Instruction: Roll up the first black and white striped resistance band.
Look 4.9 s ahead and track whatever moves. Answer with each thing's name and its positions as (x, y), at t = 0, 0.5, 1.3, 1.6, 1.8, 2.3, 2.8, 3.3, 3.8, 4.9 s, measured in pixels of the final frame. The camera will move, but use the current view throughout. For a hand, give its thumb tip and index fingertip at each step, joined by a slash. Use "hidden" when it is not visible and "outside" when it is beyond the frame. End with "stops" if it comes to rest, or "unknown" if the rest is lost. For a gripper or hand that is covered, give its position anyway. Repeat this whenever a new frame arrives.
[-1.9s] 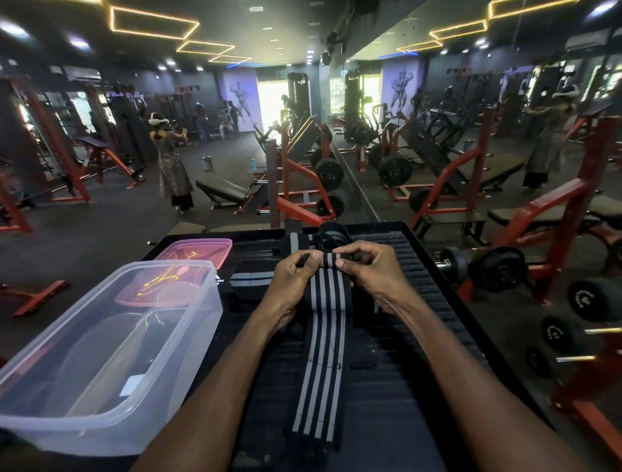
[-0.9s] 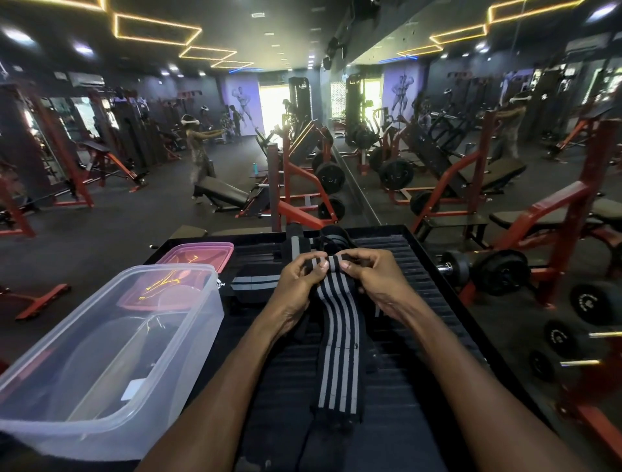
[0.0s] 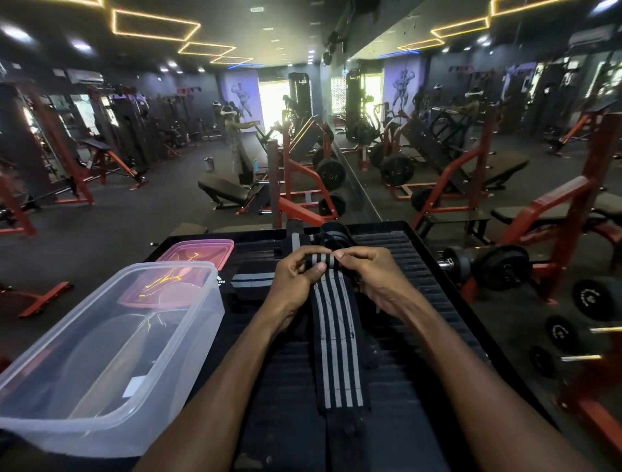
black wrap with four white stripes: (335, 316) (332, 305) (323, 294) (324, 288) (325, 287) (325, 286) (328, 283) (325, 276) (323, 265) (326, 262)
left hand: (324, 267)/(330, 253) (325, 265)/(331, 260) (317, 258)/(323, 251) (317, 254)/(327, 255) (316, 258)/(323, 252) (316, 260)/(324, 252) (319, 260)/(325, 252) (321, 262)/(325, 251) (322, 264)/(324, 250) (330, 269)/(330, 254)
right hand: (335, 259)/(330, 257) (337, 265)/(336, 257) (333, 260)/(329, 251) (336, 262)/(332, 244) (336, 252)/(330, 250) (334, 258)/(329, 252) (335, 256)/(333, 250) (333, 260)/(330, 248) (334, 261)/(330, 247) (344, 274)/(333, 250)

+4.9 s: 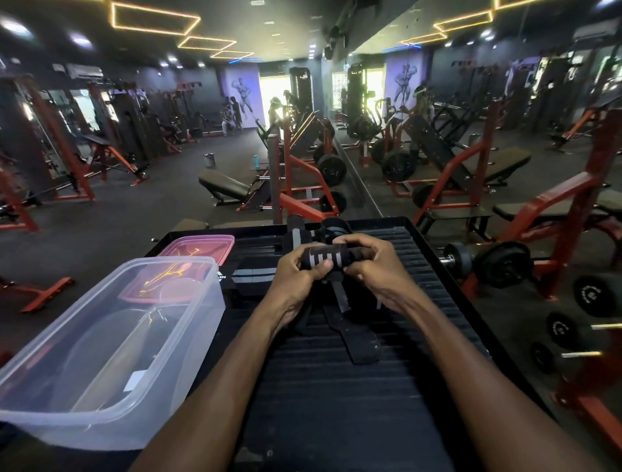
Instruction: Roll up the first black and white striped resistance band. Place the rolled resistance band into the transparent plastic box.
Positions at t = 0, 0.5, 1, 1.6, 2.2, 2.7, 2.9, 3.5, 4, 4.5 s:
black wrap with four white stripes: (328, 258) (339, 259) (348, 264) (380, 258) (310, 239) (168, 254) (143, 277) (135, 302) stops
left hand: (331, 265)/(331, 249) (338, 269)/(339, 242) (341, 280)/(340, 248) (339, 280)/(346, 274) (284, 233)/(293, 236) (134, 255)/(139, 255) (114, 293)/(126, 279) (115, 296)/(122, 279) (135, 272)/(130, 258) (251, 259)/(257, 267)
right hand: (345, 270)/(335, 245) (339, 267)/(341, 253) (347, 278)/(347, 264) (369, 267)/(385, 252) (303, 241)/(313, 232) (169, 251)/(186, 235) (147, 274)/(158, 259) (139, 295)/(151, 281) (143, 279)/(147, 269) (298, 256)/(303, 257)

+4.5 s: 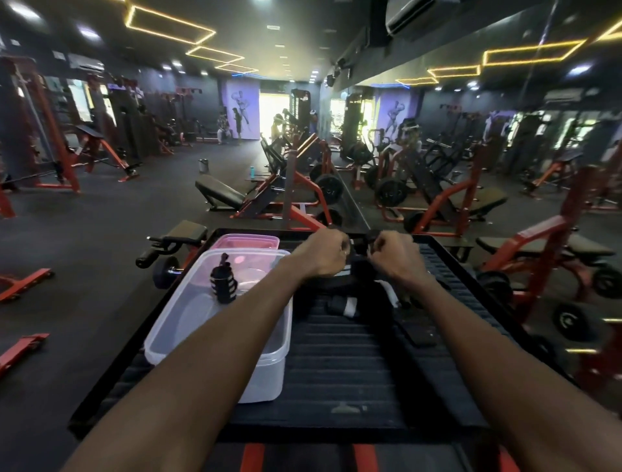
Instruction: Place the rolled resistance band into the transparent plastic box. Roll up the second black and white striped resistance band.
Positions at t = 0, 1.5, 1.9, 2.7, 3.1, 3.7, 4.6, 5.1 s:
black wrap with four white stripes: hidden (310, 239) (258, 254) (243, 284) stops
wide black wrap with two stripes and logo: (332, 279) (332, 279) (332, 279) (332, 279) (332, 279) (365, 275) (414, 274) (436, 292)
left hand: (337, 254)/(342, 260) (289, 248)/(292, 248) (232, 243)/(233, 247) (236, 244)/(239, 241) (316, 242)/(314, 246) (354, 289)/(351, 263) (392, 275)/(389, 275) (391, 287)/(392, 296)
right hand: (372, 255)/(374, 257) (298, 247)/(301, 236) (251, 262)/(255, 246) (254, 252)/(253, 247) (357, 242)/(355, 249) (380, 283)/(376, 271) (444, 237)/(434, 246) (465, 267)/(446, 281)

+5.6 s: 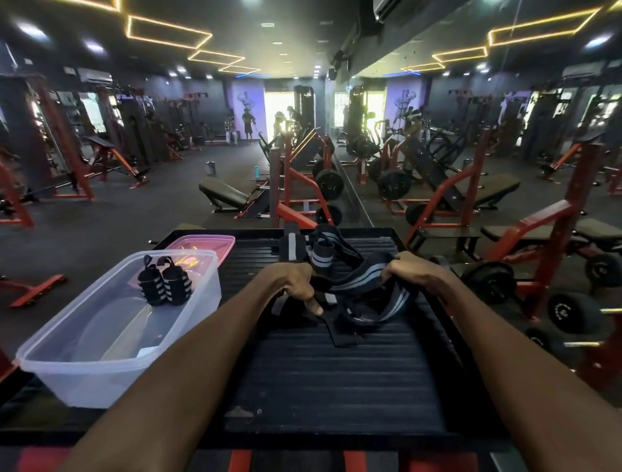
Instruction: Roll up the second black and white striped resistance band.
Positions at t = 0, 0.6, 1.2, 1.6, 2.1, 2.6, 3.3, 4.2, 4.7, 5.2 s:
wide black wrap with two stripes and logo: (367, 290) (370, 262) (390, 302) (354, 310) (299, 331) (298, 345) stops
wide black wrap with two stripes: (326, 249) (326, 249) (326, 249) (326, 249) (326, 249) (326, 247) (357, 265) (369, 357) (362, 353) (348, 349)
left hand: (319, 313)/(320, 293) (305, 260)/(300, 267) (367, 280)/(350, 278) (338, 270)/(337, 278) (291, 276)/(287, 287) (291, 257)/(289, 257) (337, 210)/(342, 223) (346, 256)/(339, 253) (337, 250)/(335, 261) (330, 262)/(332, 268)
right hand: (380, 282)/(379, 283) (399, 267)/(401, 271) (369, 266)/(372, 278) (357, 292)/(358, 291) (345, 285)/(349, 287) (328, 258)/(335, 255) (330, 195)/(333, 195) (347, 241)/(366, 257) (348, 254)/(351, 256) (342, 259)/(339, 261)

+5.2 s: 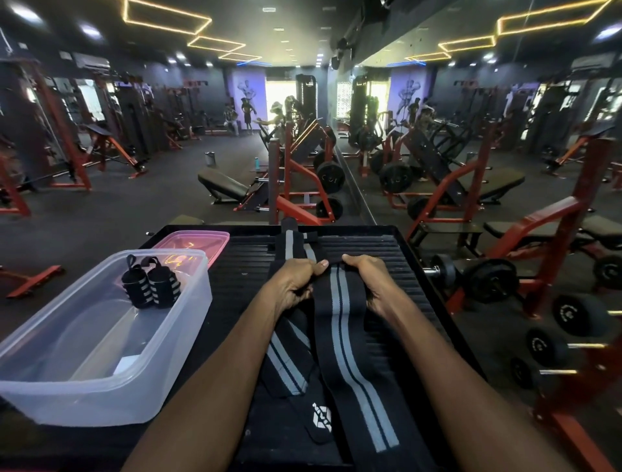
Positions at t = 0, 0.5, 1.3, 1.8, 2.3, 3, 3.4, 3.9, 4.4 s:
wide black wrap with two stripes: (346, 358) (348, 360) (344, 358) (346, 362) (345, 356) (351, 346) (354, 346) (338, 333) (334, 332)
left hand: (329, 264)/(330, 271) (330, 263)/(331, 265) (328, 260)/(328, 265) (331, 264)/(333, 263) (330, 264)/(332, 262) (335, 266)/(337, 260) (335, 267)/(338, 259) (331, 266)/(336, 257) (332, 266)/(335, 263)

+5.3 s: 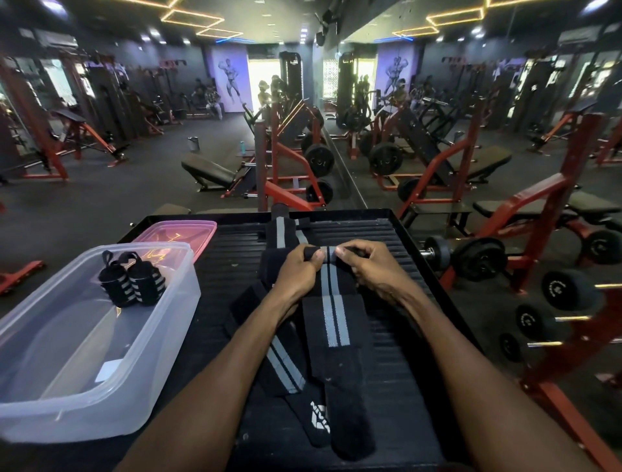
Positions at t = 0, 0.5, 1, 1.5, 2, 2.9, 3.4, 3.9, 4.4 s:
wide black wrap with two stripes: (334, 316) (340, 312) (334, 308) (331, 300) (328, 297) (334, 291) (341, 280) (336, 272) (336, 265)
left hand: (321, 249)/(325, 254) (321, 250)/(327, 250) (323, 250)/(327, 253) (318, 242)/(323, 254) (316, 250)/(327, 256) (323, 252)/(325, 248) (328, 255)/(331, 252) (331, 237)/(332, 250) (323, 243)/(327, 249)

